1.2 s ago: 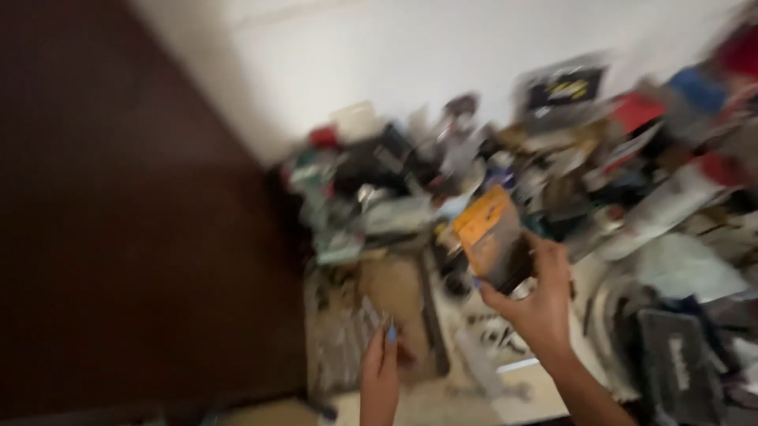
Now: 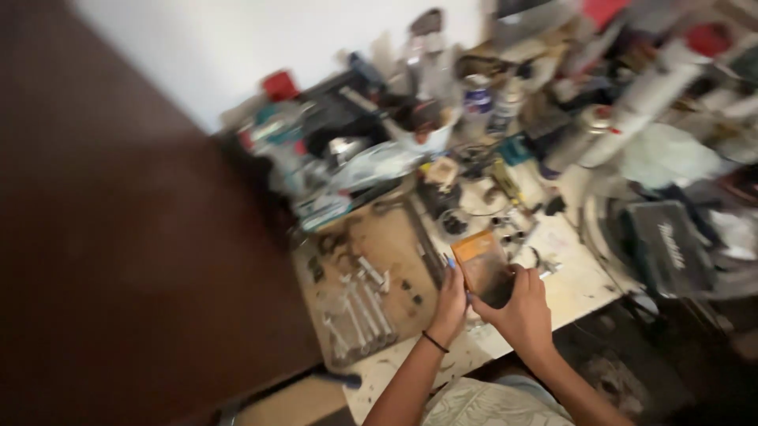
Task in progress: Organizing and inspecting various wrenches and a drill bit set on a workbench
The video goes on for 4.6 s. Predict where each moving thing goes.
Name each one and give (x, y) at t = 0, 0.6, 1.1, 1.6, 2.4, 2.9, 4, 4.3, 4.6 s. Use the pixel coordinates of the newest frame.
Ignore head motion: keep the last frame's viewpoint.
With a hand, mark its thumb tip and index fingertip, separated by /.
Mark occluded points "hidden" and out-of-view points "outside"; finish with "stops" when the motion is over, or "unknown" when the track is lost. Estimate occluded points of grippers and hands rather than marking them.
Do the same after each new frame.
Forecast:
orange drill bit case with clear lid: (484, 269) (585, 235) (603, 246) (652, 267) (613, 242) (608, 242) (621, 235) (615, 236) (614, 235)
loose metal drill bit: hidden hidden hidden hidden (695, 184) (711, 208) (642, 249) (630, 248) (626, 249)
left hand: (459, 275)/(465, 256) (537, 203)/(604, 205) (582, 177)/(692, 191) (605, 206)/(680, 237) (565, 193)/(656, 212) (555, 194)/(653, 214) (567, 189)/(652, 194) (563, 190)/(637, 193) (562, 190)/(638, 195)
right hand: (472, 298)/(510, 272) (578, 322)/(662, 293) (629, 359)/(644, 332) (655, 229)/(686, 268) (690, 174)/(694, 175) (703, 192)/(699, 193) (641, 245)/(652, 254) (629, 242)/(639, 252) (624, 245)/(633, 250)

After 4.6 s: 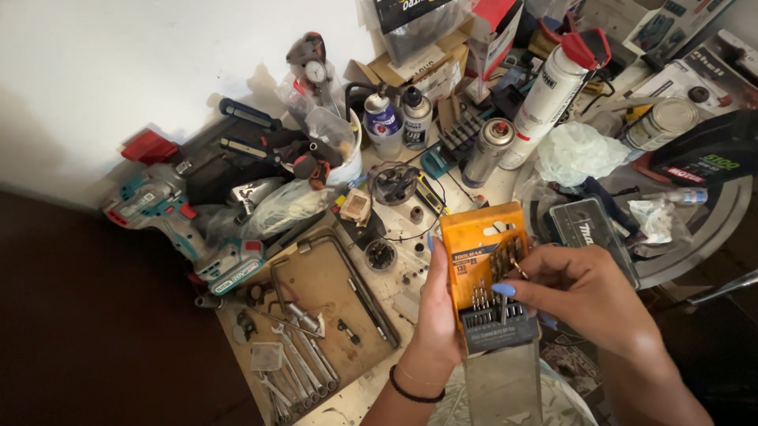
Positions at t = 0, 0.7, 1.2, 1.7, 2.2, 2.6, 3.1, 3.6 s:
orange drill bit case with clear lid: (490, 282) (480, 278) (488, 279) (490, 280) (492, 282) (491, 283) (503, 296) (493, 285)
loose metal drill bit: (506, 293) (578, 236) (574, 261) (563, 271) (564, 266) (533, 287) (542, 299) (499, 310)
left hand: (435, 238)/(512, 233) (427, 235)/(511, 227) (433, 236)/(519, 227) (435, 237)/(525, 231) (437, 240)/(520, 226) (436, 238)/(514, 225) (448, 261)/(533, 251) (437, 250)/(519, 228)
right hand: (503, 289)/(513, 293) (594, 222)/(563, 223) (583, 237)/(558, 235) (572, 262)/(567, 266) (577, 263)/(563, 251) (545, 280)/(534, 267) (560, 285)/(546, 281) (520, 320)/(501, 291)

